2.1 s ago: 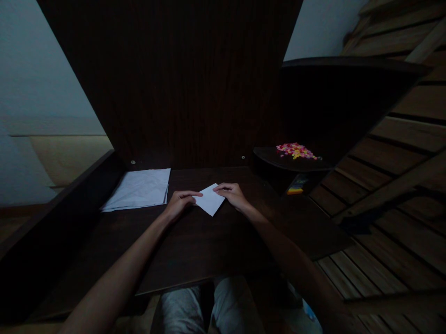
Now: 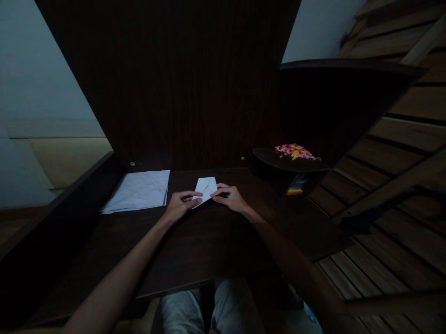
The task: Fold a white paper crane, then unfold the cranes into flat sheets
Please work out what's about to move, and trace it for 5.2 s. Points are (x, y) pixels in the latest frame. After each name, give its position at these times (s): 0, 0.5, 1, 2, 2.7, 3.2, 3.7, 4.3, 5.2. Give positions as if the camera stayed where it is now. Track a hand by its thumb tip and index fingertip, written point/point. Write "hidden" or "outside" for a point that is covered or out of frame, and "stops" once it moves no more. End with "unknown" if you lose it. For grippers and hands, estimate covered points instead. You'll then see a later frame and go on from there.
folded white origami paper: (205, 190) (207, 192) (211, 196) (215, 190) (212, 192) (210, 194) (210, 193) (206, 193) (205, 190)
left hand: (203, 200)/(202, 196) (207, 204)/(203, 201) (207, 206)/(206, 200) (202, 195)/(200, 189) (198, 191)/(192, 179) (200, 193)/(197, 186) (200, 195)/(199, 187) (203, 196)/(206, 191) (199, 193)/(199, 191)
right hand: (212, 199)/(211, 197) (213, 194)/(215, 187) (212, 195)/(215, 180) (217, 186)/(221, 183) (214, 192)/(218, 187) (211, 195)/(214, 189) (213, 194)/(212, 180) (212, 198)/(211, 183) (210, 198)/(212, 184)

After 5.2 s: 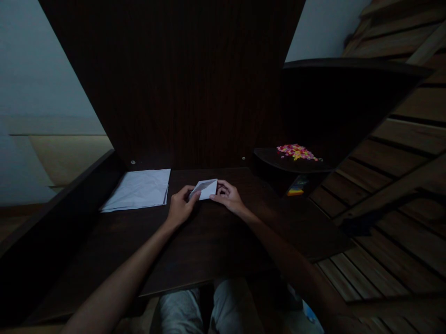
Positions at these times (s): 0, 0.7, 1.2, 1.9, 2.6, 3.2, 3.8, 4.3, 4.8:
folded white origami paper: (206, 189) (206, 195) (207, 201) (210, 205) (209, 201) (208, 205) (206, 207) (204, 204) (206, 200)
left hand: (200, 193)/(199, 191) (206, 196)/(201, 189) (205, 197)/(202, 189) (206, 200)/(205, 193) (208, 203)/(205, 191) (206, 199)/(205, 201) (203, 196)/(203, 201) (200, 197)/(201, 189) (200, 191)/(197, 186)
right hand: (210, 198)/(212, 184) (212, 193)/(215, 191) (209, 198)/(209, 190) (213, 195)/(209, 193) (210, 194)/(210, 188) (208, 202)/(208, 193) (211, 194)/(208, 194) (211, 192)/(210, 195) (212, 192)/(216, 185)

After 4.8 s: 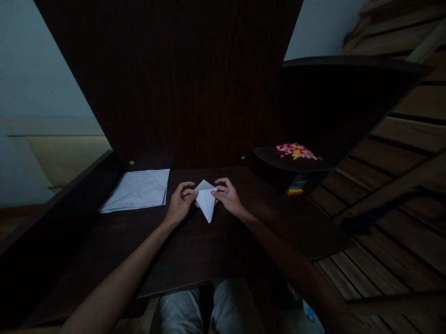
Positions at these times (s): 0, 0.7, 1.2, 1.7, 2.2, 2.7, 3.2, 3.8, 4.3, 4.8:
left hand: (199, 191)/(196, 186) (205, 198)/(202, 187) (201, 194)/(201, 193) (202, 194)/(201, 195) (201, 192)/(200, 197) (198, 190)/(199, 190) (201, 194)/(197, 184) (202, 199)/(202, 190) (203, 201)/(203, 204) (201, 194)/(200, 194)
right hand: (212, 192)/(215, 184) (211, 195)/(209, 185) (210, 193)/(208, 192) (208, 194)/(209, 192) (209, 195)/(210, 192) (211, 189)/(209, 189) (209, 195)/(210, 189) (210, 194)/(209, 190) (216, 190)/(216, 186) (222, 192)/(216, 185)

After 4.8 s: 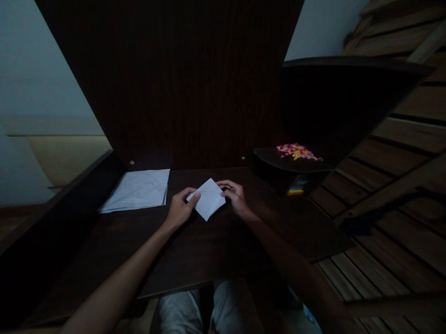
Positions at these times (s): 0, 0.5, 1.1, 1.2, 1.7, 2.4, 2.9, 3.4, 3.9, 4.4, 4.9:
left hand: (201, 194)/(200, 194) (195, 191)/(193, 184) (200, 210)/(200, 208) (201, 212)/(199, 209) (201, 213)/(199, 211) (196, 208)/(203, 203) (197, 202)/(202, 196) (195, 197)/(196, 187) (194, 195)/(194, 188) (197, 196)/(198, 190) (198, 198)/(201, 189)
right hand: (222, 193)/(216, 185) (218, 190)/(215, 185) (214, 204)/(208, 200) (213, 206)/(208, 200) (213, 218)/(208, 202) (213, 214)/(208, 200) (211, 201)/(207, 196) (212, 197)/(208, 191) (208, 200)/(210, 178) (212, 194)/(210, 185) (212, 192)/(213, 196)

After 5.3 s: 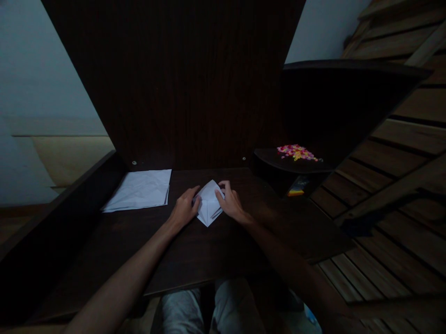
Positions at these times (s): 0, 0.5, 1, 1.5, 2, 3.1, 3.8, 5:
left hand: (199, 198)/(201, 188) (197, 196)/(199, 195) (194, 196)/(199, 191) (198, 197)/(199, 190) (202, 199)/(204, 196) (212, 214)/(208, 203) (219, 219)/(214, 205) (218, 215)/(214, 204)
right hand: (216, 190)/(217, 185) (211, 198)/(209, 198) (210, 204)/(206, 197) (210, 203)/(207, 196) (209, 205)/(207, 196) (219, 197)/(214, 182) (216, 200)/(208, 187) (214, 202)/(205, 196)

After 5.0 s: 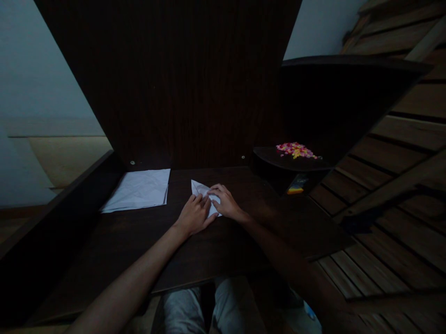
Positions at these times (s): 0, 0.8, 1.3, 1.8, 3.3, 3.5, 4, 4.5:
left hand: (218, 214)/(213, 204) (214, 211)/(210, 203) (209, 211)/(210, 207) (211, 210)/(210, 200) (190, 194)/(191, 192) (186, 194)/(189, 189) (192, 198)/(192, 197) (205, 205)/(207, 196)

